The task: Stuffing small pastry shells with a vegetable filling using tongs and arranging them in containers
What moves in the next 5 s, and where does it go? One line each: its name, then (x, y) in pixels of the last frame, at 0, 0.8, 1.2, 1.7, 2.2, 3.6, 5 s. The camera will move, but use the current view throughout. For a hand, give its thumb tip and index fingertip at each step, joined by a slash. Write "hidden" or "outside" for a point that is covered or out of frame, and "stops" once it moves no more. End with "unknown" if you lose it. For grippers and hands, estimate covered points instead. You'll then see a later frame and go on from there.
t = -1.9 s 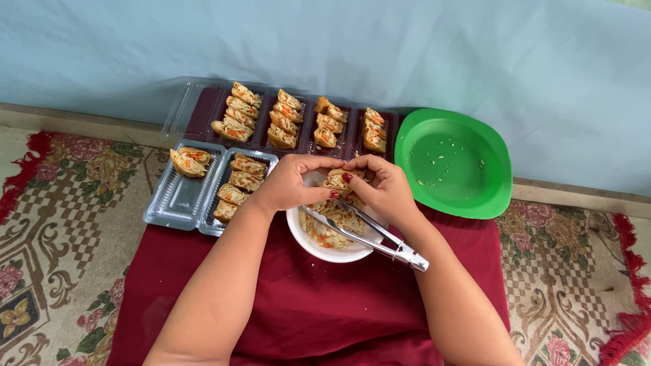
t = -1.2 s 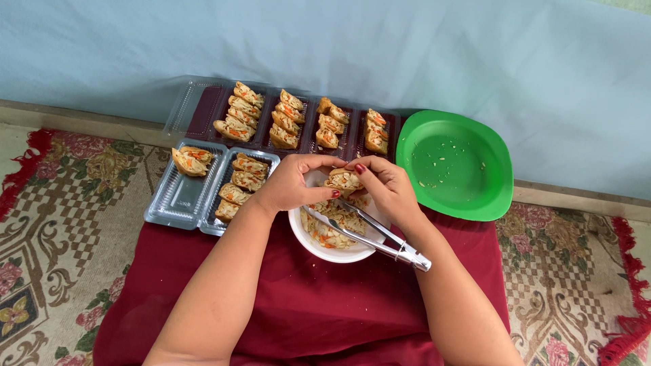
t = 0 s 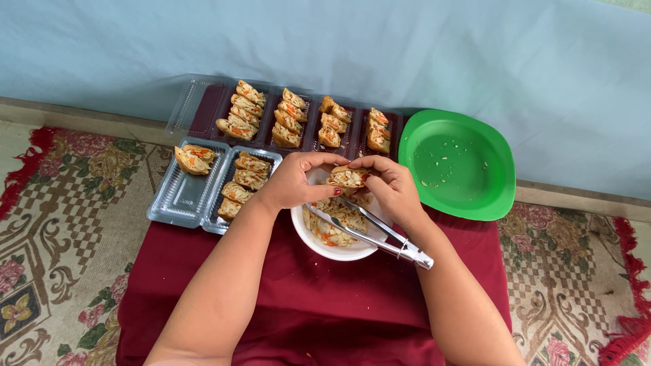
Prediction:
right hand: (368, 179)/(354, 166) (358, 177)/(353, 165) (369, 176)/(353, 162) (360, 173)/(352, 163) (355, 179)/(352, 163) (355, 174)/(350, 162) (350, 178)/(350, 162)

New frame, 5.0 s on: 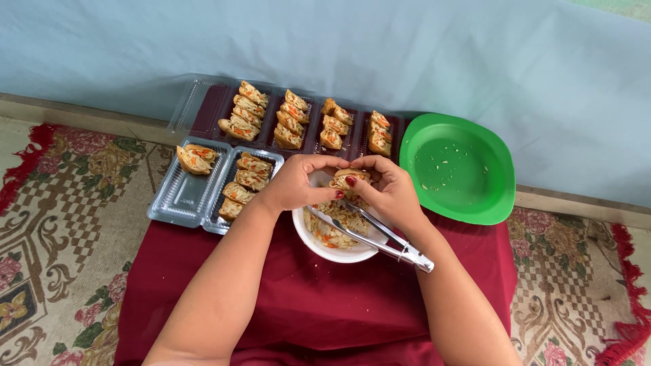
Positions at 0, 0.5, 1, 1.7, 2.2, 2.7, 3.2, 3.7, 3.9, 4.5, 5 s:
right hand: (351, 180)/(352, 164) (353, 178)/(354, 163) (370, 170)/(357, 164) (370, 187)/(354, 163) (371, 183)/(354, 165) (373, 179)/(356, 163) (361, 176)/(354, 163) (355, 179)/(354, 162) (355, 179)/(353, 161) (365, 169)/(354, 158) (383, 180)/(368, 175)

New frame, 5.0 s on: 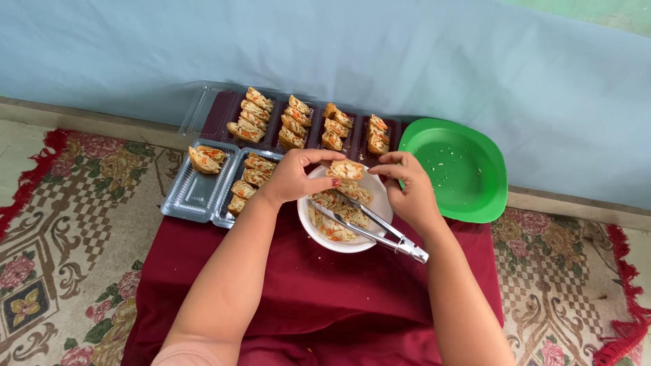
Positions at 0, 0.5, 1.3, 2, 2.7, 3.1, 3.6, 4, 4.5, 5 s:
stuffed pastry shell: (347, 170) (297, 274) (187, 223) (190, 222) (192, 230) stops
left hand: (340, 186)/(343, 159) (289, 175)/(294, 147) (197, 185)/(192, 162) (194, 184)/(192, 168) (221, 159)/(228, 159) (218, 158)/(225, 164) (305, 185)/(311, 185) (254, 154)/(260, 158) (224, 154)/(235, 156) (235, 158)/(242, 160)
right hand: (385, 176)/(372, 171) (399, 193)/(374, 183) (402, 186)/(376, 181) stops

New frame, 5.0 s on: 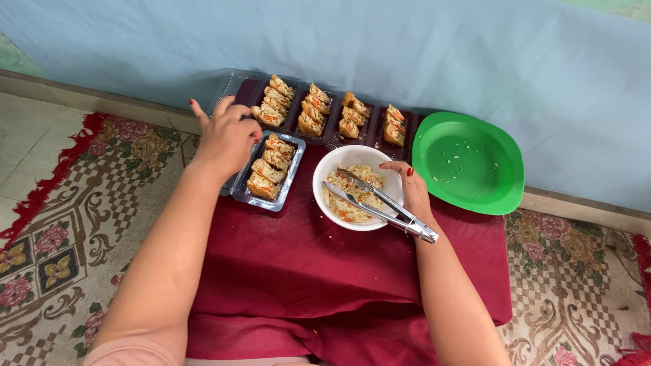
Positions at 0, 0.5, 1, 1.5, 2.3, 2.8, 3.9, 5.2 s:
left hand: (252, 140)/(258, 143) (366, 194)/(374, 193) (231, 129)/(216, 111) (224, 134)/(220, 127) (229, 129)/(220, 121) (274, 122)/(282, 129) (298, 153)/(336, 150) (328, 170)/(336, 159)
right hand: (408, 166)/(382, 167) (410, 169)/(383, 170) (407, 166)/(381, 168) (409, 166)/(382, 168) (409, 165)/(382, 168) (407, 166)/(382, 168) (393, 182)/(393, 172) (373, 210)/(384, 197)

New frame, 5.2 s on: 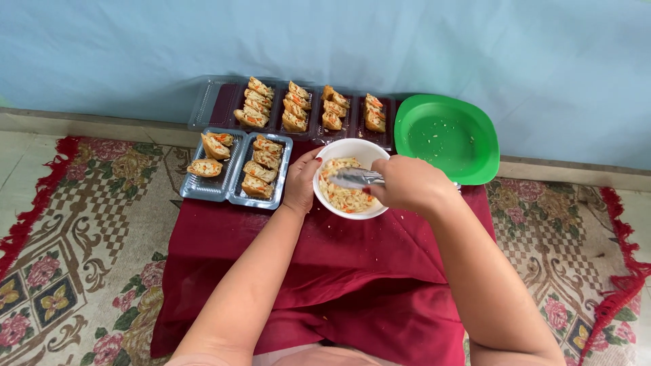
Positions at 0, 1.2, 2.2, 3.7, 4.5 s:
metal tongs: (376, 180) (386, 185) (368, 182) (390, 194) (398, 169)
right hand: (370, 190)/(378, 178) (389, 195)/(381, 181) (372, 191)/(369, 177) (408, 192)/(400, 192) (405, 182)/(406, 172)

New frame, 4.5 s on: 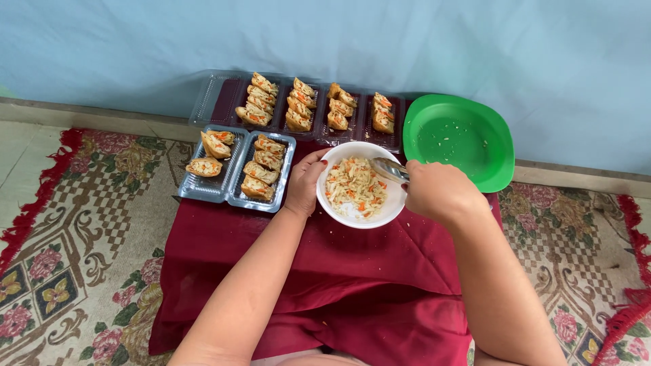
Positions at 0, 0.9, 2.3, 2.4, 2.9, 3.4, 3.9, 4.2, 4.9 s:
metal tongs: (405, 176) (383, 203) (384, 183) (385, 185) stops
left hand: (327, 163)/(334, 151) (327, 163)/(334, 152) (324, 161)/(324, 159) stops
right hand: (412, 191)/(414, 179) (385, 211)/(380, 197) (381, 197)/(380, 172) (377, 200)/(377, 171) (376, 197)/(380, 165) (373, 209)/(377, 198) (366, 220)/(371, 210) (367, 221)/(371, 210) (375, 218)/(372, 208)

